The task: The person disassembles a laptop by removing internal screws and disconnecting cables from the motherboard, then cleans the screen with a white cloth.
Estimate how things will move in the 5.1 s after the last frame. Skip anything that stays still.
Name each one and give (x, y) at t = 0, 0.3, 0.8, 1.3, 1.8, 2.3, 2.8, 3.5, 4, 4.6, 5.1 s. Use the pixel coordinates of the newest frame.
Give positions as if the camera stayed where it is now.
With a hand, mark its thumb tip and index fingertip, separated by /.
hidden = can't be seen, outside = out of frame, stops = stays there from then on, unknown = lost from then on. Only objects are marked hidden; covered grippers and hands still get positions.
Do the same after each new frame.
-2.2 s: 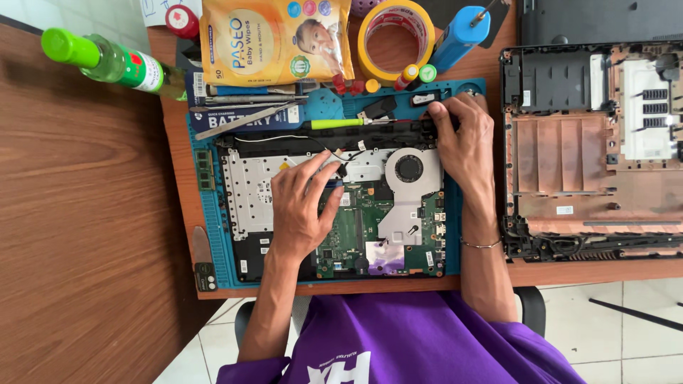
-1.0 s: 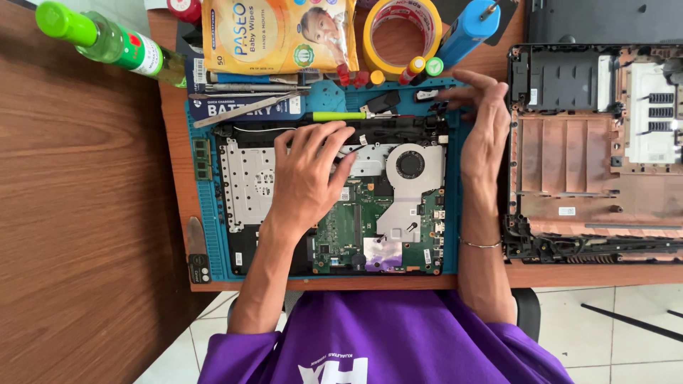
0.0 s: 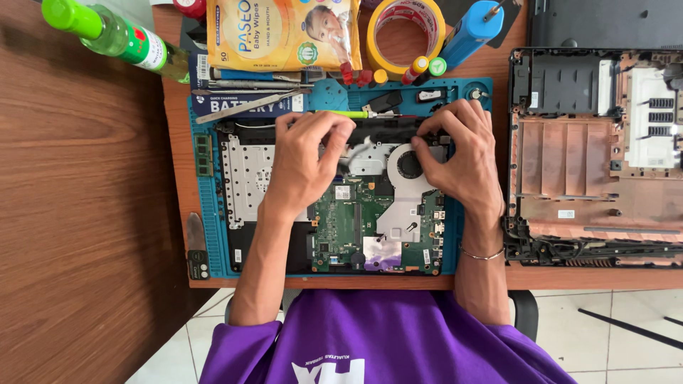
black cable with white connector: (399, 132) (399, 132) (399, 132) (399, 132) (399, 132) (408, 131) (394, 129) (366, 138) (373, 139) (508, 155) (576, 154)
left hand: (349, 127)/(350, 130) (353, 141)/(347, 138) (361, 169)/(348, 151) (336, 147)/(330, 140) (357, 148)/(349, 138) (369, 143)/(367, 139) (363, 140)/(358, 133) (310, 145)/(312, 134) (318, 153)/(317, 140) (460, 165)/(461, 152) (527, 169)/(530, 157)
right hand: (417, 140)/(425, 132) (424, 125)/(429, 118) (423, 128)/(432, 123) (413, 128)/(420, 122) (462, 136)/(448, 100) (477, 132)/(466, 94) (403, 155)/(409, 132) (400, 147)/(403, 130) (426, 158)/(428, 136) (573, 182)/(587, 164) (638, 176)/(647, 164)

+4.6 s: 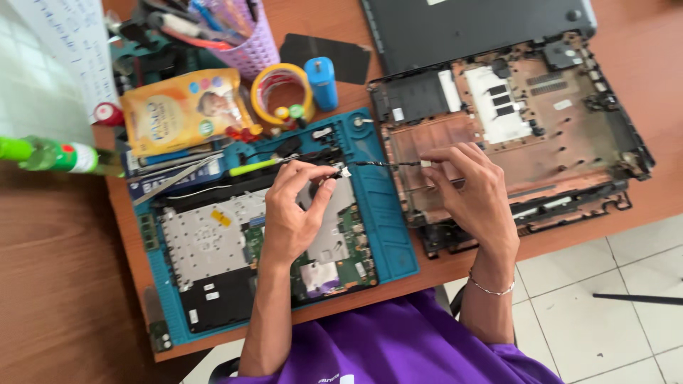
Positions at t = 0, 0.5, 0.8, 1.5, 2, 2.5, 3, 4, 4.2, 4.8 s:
black cable with white connector: (384, 164) (442, 148) (447, 148) (436, 137) stops
thin white antenna wire: (213, 189) (213, 189) (213, 189) (213, 189) (213, 189) (213, 189) (213, 189) (185, 213) (179, 214) (166, 211)
left hand: (333, 182)/(331, 173) (395, 170)/(393, 161) (402, 167)/(401, 157) (380, 168)/(376, 153) (286, 197)/(285, 188) (265, 221)/(260, 208) (261, 212)/(253, 200) (257, 215)/(250, 217) (237, 223)/(234, 223) (237, 218)/(231, 205)
right hand: (427, 169)/(427, 151) (481, 149)/(481, 138) (486, 148)/(488, 135) (460, 155)/(465, 127) (376, 190)/(377, 156) (325, 212)/(327, 173) (334, 195)/(337, 161) (323, 191)/(320, 165) (325, 190)/(321, 165) (336, 192)/(338, 161)

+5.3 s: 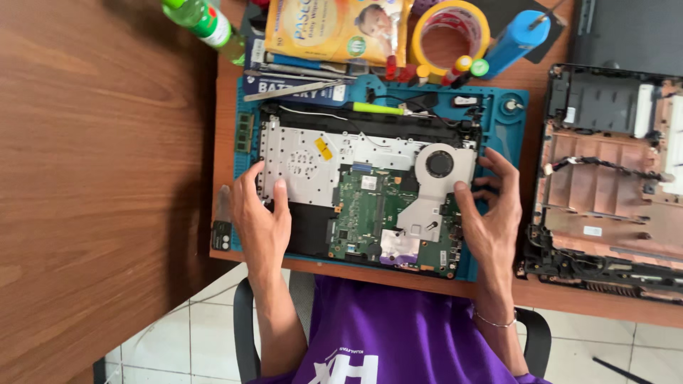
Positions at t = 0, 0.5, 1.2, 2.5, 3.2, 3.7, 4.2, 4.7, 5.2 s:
left hand: (280, 181)/(261, 163) (268, 170)/(253, 158) (244, 177)/(245, 160) (264, 117)/(263, 106) (264, 116)/(264, 106) stops
right hand: (458, 186)/(489, 151) (459, 185)/(487, 153) (455, 181)/(488, 145) (275, 124)/(278, 107) (285, 120)/(285, 108) (282, 121)/(282, 108) (281, 121)/(282, 108) (280, 121)/(287, 112) (281, 119)/(278, 103)

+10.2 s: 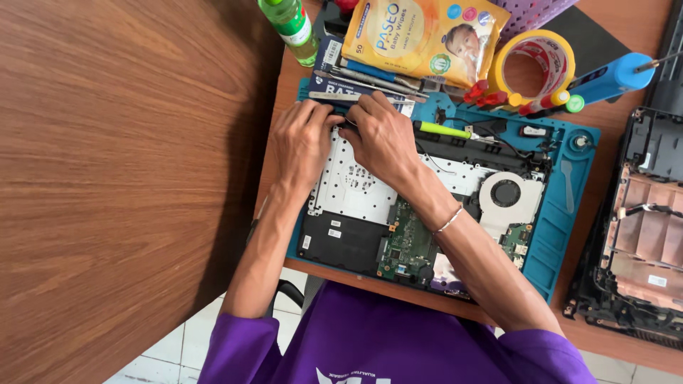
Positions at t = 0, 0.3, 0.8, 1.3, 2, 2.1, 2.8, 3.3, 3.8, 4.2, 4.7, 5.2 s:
left hand: (338, 115)/(330, 113) (337, 113)/(330, 113) (336, 113)/(329, 105) (336, 110)/(330, 107) (337, 101)/(328, 98) (323, 100)/(322, 104) (329, 180)/(321, 158) (325, 199)/(315, 180) (324, 197)/(307, 175) (317, 194)/(303, 172) (307, 185)/(302, 164) (307, 196)/(300, 168)
right hand: (343, 134)/(352, 122) (344, 135)/(353, 125) (342, 133)/(352, 120) (342, 133)/(351, 120) (345, 133)/(354, 119) (347, 136)/(351, 112) (470, 207)/(496, 172) (493, 237)/(539, 202) (502, 245)/(538, 207) (515, 243)/(542, 206) (533, 241)/(550, 205) (531, 242)/(554, 207)

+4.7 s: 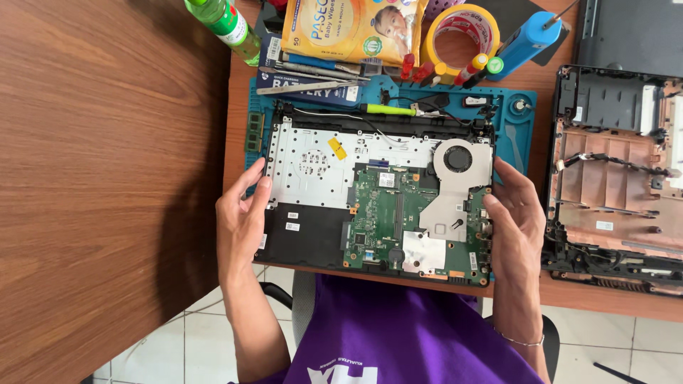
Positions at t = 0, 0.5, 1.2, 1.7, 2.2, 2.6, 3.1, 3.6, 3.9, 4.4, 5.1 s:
laptop chassis with green motherboard: (379, 195) (377, 195) (377, 202) (377, 202) (378, 201) (379, 199) (381, 202) (376, 208) (380, 221) (380, 238) (389, 258)
left hand: (267, 179)/(262, 161) (269, 190)/(260, 165) (265, 201)/(258, 166) (266, 207)/(259, 172) (273, 199)/(261, 165) (227, 192)/(258, 171) (231, 204)/(255, 178) (231, 206)/(252, 183) (244, 218)/(248, 180) (270, 248)/(247, 198) (267, 270)/(250, 221)
right hand: (487, 200)/(499, 165) (487, 202)/(504, 166) (511, 211)/(508, 170) (495, 215)/(508, 170) (493, 221)/(511, 179) (513, 224)/(525, 176) (519, 228)/(537, 173) (507, 241)/(524, 186) (508, 254)/(525, 197) (492, 274)/(505, 214) (509, 309)/(537, 233)

